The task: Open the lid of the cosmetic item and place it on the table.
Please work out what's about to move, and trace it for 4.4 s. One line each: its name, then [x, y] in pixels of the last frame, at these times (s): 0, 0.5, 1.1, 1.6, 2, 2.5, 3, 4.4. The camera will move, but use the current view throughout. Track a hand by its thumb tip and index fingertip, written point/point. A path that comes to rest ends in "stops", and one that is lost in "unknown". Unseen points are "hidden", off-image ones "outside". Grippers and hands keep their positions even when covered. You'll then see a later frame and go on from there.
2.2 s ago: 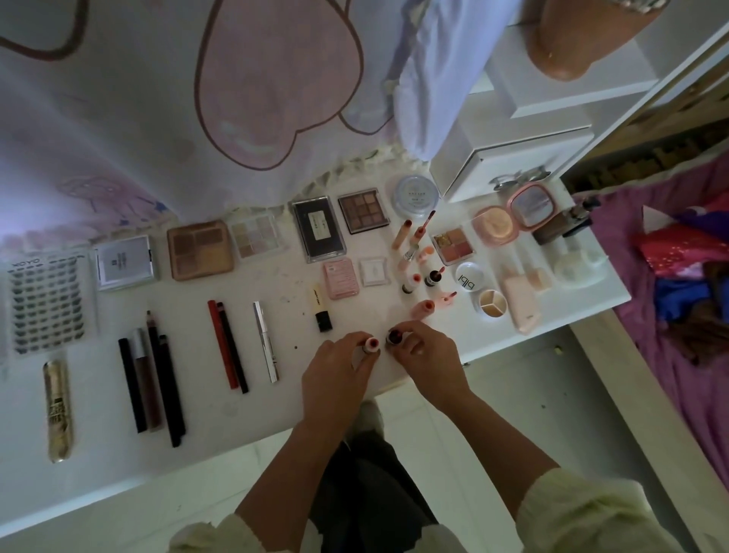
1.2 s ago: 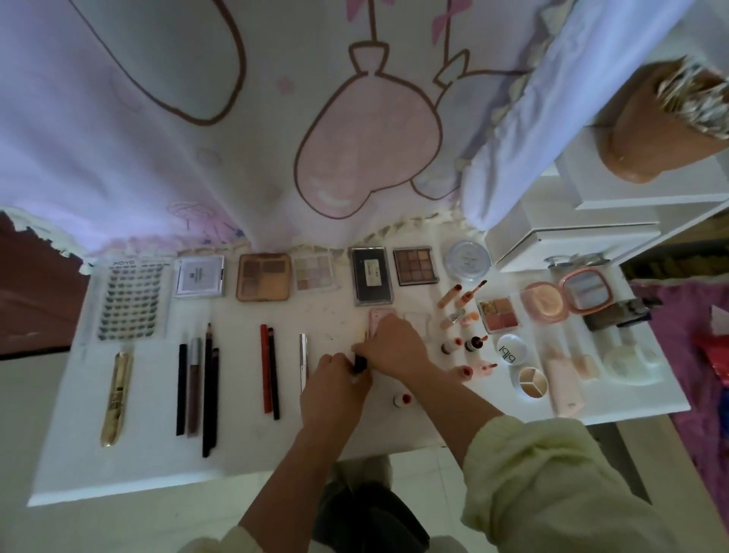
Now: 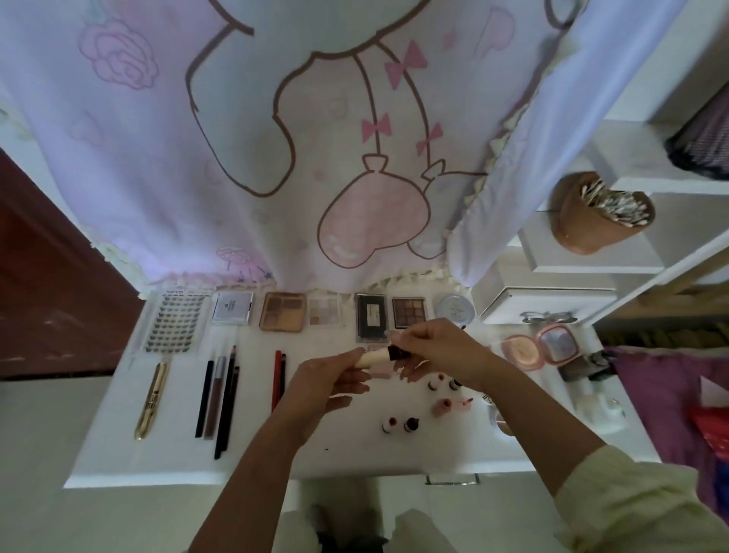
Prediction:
beige concealer bottle: [374, 358] [377, 354] [382, 355] [386, 356] [387, 356] [387, 356] [387, 354] [362, 335]
black concealer applicator cap: [399, 352] [399, 346] [402, 346] [409, 350] [411, 350] [413, 349] [416, 343] [434, 330]
left hand: [358, 349]/[370, 362] [376, 353]/[382, 349] [374, 347]/[383, 356] [393, 356]/[394, 349] [393, 349]/[398, 349] [390, 348]/[397, 353] [378, 345]/[391, 355] [362, 327]/[379, 341]
right hand: [389, 335]/[388, 352] [392, 323]/[398, 348] [394, 327]/[399, 347] [399, 333]/[407, 348] [398, 329]/[407, 353] [401, 332]/[407, 351] [407, 326]/[410, 345] [435, 330]/[423, 328]

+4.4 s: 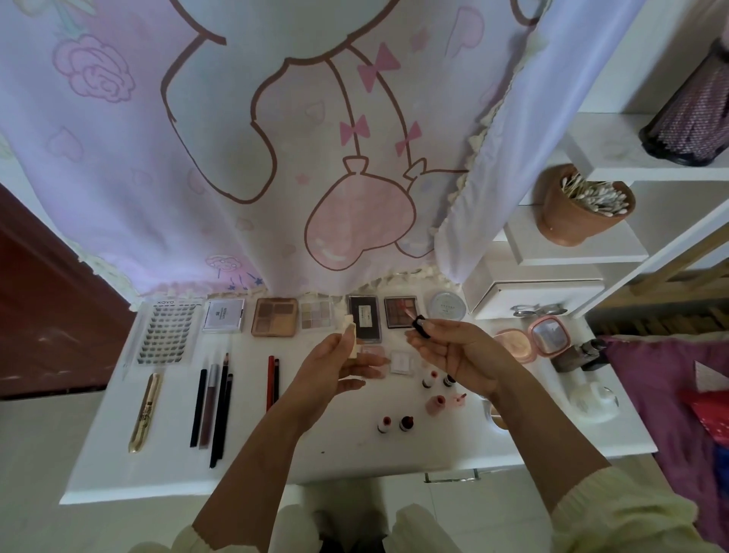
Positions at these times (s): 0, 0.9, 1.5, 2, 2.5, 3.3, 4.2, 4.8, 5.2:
beige concealer bottle: [350, 336] [367, 376] [367, 392] [372, 394] [375, 397] stops
black concealer applicator cap: [421, 327] [402, 371] [394, 390] [396, 391] [399, 394] stops
clear square white-powder compact: [401, 364] [401, 364] [401, 364] [401, 364] [401, 364] hidden [395, 346] [380, 334] [382, 338]
left hand: [349, 328]/[368, 341] [377, 381]/[372, 370] [375, 393]/[367, 387] [379, 395]/[369, 384] [382, 398]/[371, 385] [351, 382]/[352, 368] [347, 378]/[350, 371] [358, 323]/[371, 340] [363, 331]/[372, 339]
right hand: [422, 328]/[411, 326] [398, 380]/[398, 370] [392, 389]/[394, 381] [395, 388]/[398, 380] [395, 393]/[397, 382] [393, 363]/[391, 346] [385, 340]/[386, 332] [389, 319]/[384, 325] [388, 342]/[387, 332]

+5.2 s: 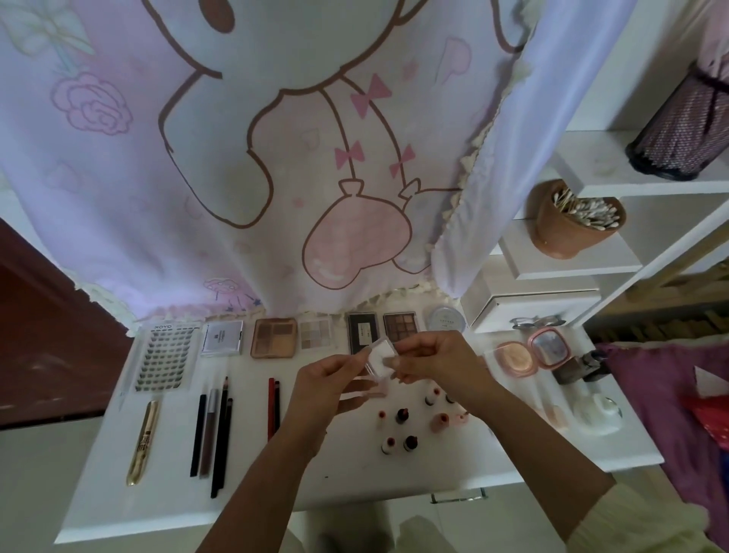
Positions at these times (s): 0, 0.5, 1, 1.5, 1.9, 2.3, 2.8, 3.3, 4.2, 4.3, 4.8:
clear square white-powder compact: [383, 357] [377, 355] [366, 356] [366, 356] [365, 361] [364, 352] [368, 355] [354, 343] [337, 375] stops
left hand: [364, 352]/[373, 360] [361, 340]/[385, 363] [349, 338]/[377, 347] [353, 337]/[374, 343] [349, 340]/[374, 353] [348, 345]/[370, 355] [334, 332]/[360, 354] [337, 331]/[343, 326] [331, 363]/[333, 359] [330, 364]/[332, 361] [324, 364]/[325, 354]
right hand: [389, 363]/[388, 353] [388, 353]/[385, 340] [378, 360]/[373, 342] [371, 361]/[364, 351] [363, 371]/[359, 360] [381, 341]/[366, 332] [385, 338]/[376, 335] [373, 339]/[365, 338] [354, 378]/[353, 391] [354, 377]/[355, 386] [383, 356]/[386, 363]

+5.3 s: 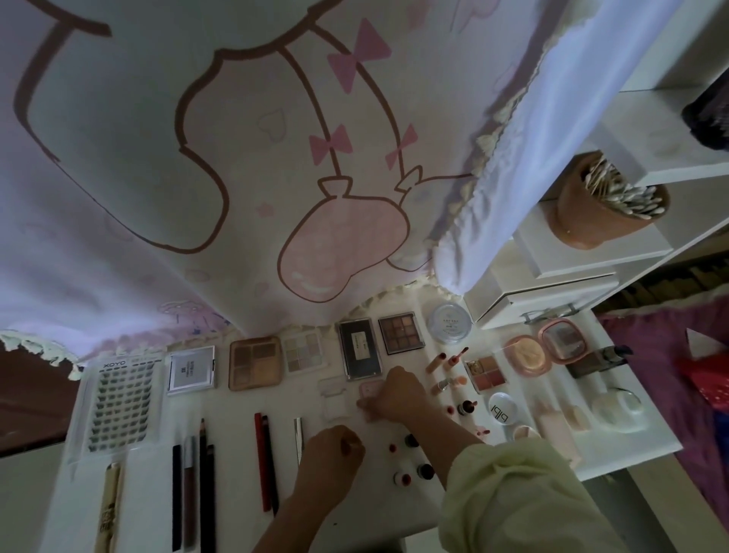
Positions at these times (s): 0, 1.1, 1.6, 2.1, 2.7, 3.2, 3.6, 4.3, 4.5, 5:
pink blush compact: [371, 396] [373, 395] [376, 392] [384, 384] [370, 406] stops
left hand: [359, 439]/[361, 436] [361, 447]/[359, 441] [360, 451]/[361, 441] [334, 390]/[358, 414] [352, 402]/[386, 404] [355, 405]/[360, 377] [352, 401]/[354, 368] [355, 408]/[360, 376] [353, 405]/[356, 373] [358, 405]/[363, 377]
right hand: [358, 400]/[385, 380] [369, 412]/[394, 376] [373, 391]/[383, 397] [389, 391]/[386, 382] [374, 435]/[366, 410] [379, 423]/[363, 414] [376, 438]/[361, 426] [369, 429]/[365, 424] [368, 432]/[360, 426] [367, 428]/[362, 418]

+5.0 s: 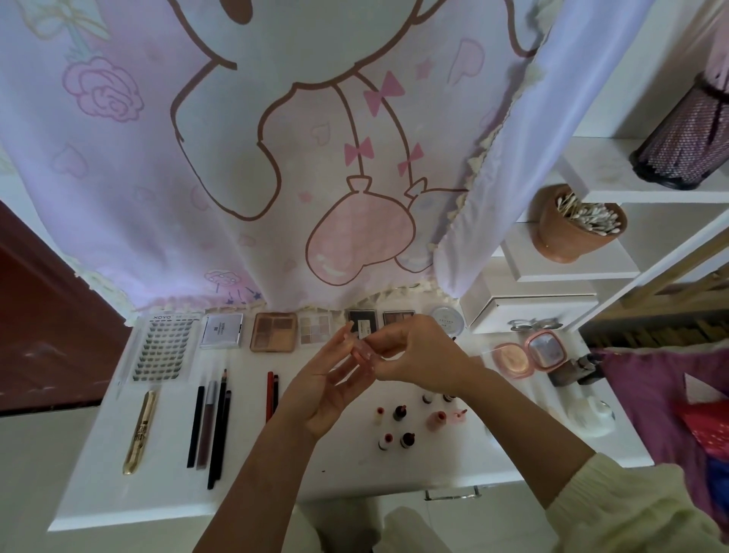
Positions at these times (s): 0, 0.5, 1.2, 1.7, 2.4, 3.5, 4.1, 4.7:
pink blush compact: [363, 353] [363, 350] [381, 372] [375, 392] stops
round loose powder jar: [445, 323] [445, 323] [445, 323] [445, 323] [445, 323] [438, 328] [456, 305] [453, 283]
round silver jar lid: [447, 320] [447, 320] [447, 320] [447, 320] [447, 320] [441, 323] [462, 301] [467, 276]
left hand: [355, 341]/[362, 328] [363, 334]/[379, 335] [368, 357]/[376, 365] [367, 379]/[372, 384] [365, 375]/[368, 380] [420, 313]/[426, 314] [444, 286]/[449, 297] [454, 254]/[473, 276]
right hand: [360, 356]/[358, 353] [398, 313]/[389, 313] [411, 349]/[407, 340] [407, 376]/[405, 366] [410, 348]/[410, 340] [452, 337]/[439, 309] [471, 320]/[454, 284] [466, 309]/[451, 261]

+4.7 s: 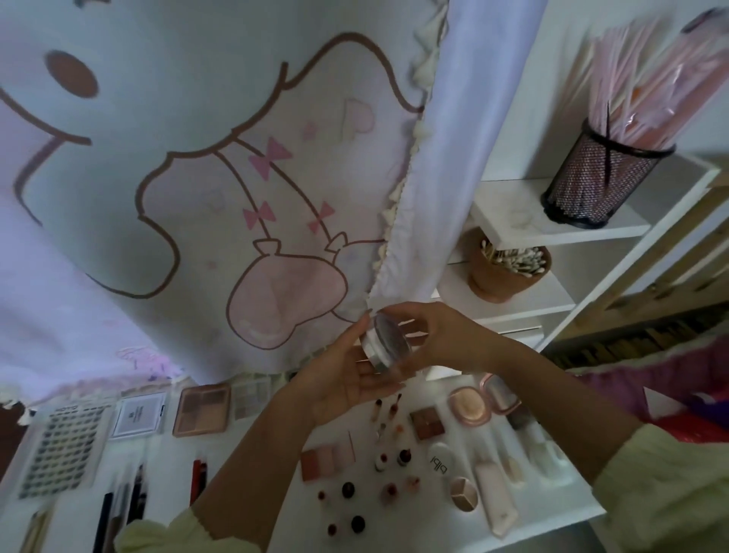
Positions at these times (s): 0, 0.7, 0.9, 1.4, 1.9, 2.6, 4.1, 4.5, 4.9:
round loose powder jar: [379, 345] [354, 362] [355, 349] [352, 368] [346, 360] [348, 370] [372, 351] stops
round silver jar lid: [391, 339] [367, 356] [366, 344] [359, 357] [358, 353] [359, 364] [381, 347] stops
left hand: [374, 316]/[401, 334] [354, 326]/[377, 344] [339, 320]/[368, 350] [349, 345]/[346, 372] [333, 328]/[371, 376] [342, 334]/[369, 362] [370, 318]/[383, 338] [367, 319]/[384, 352] [366, 318]/[387, 346]
right hand: [393, 376]/[376, 320] [353, 377]/[356, 335] [354, 373]/[356, 319] [343, 385]/[352, 360] [347, 374]/[352, 344] [332, 363]/[360, 352] [374, 369]/[382, 293] [384, 382]/[376, 299] [369, 346]/[376, 301]

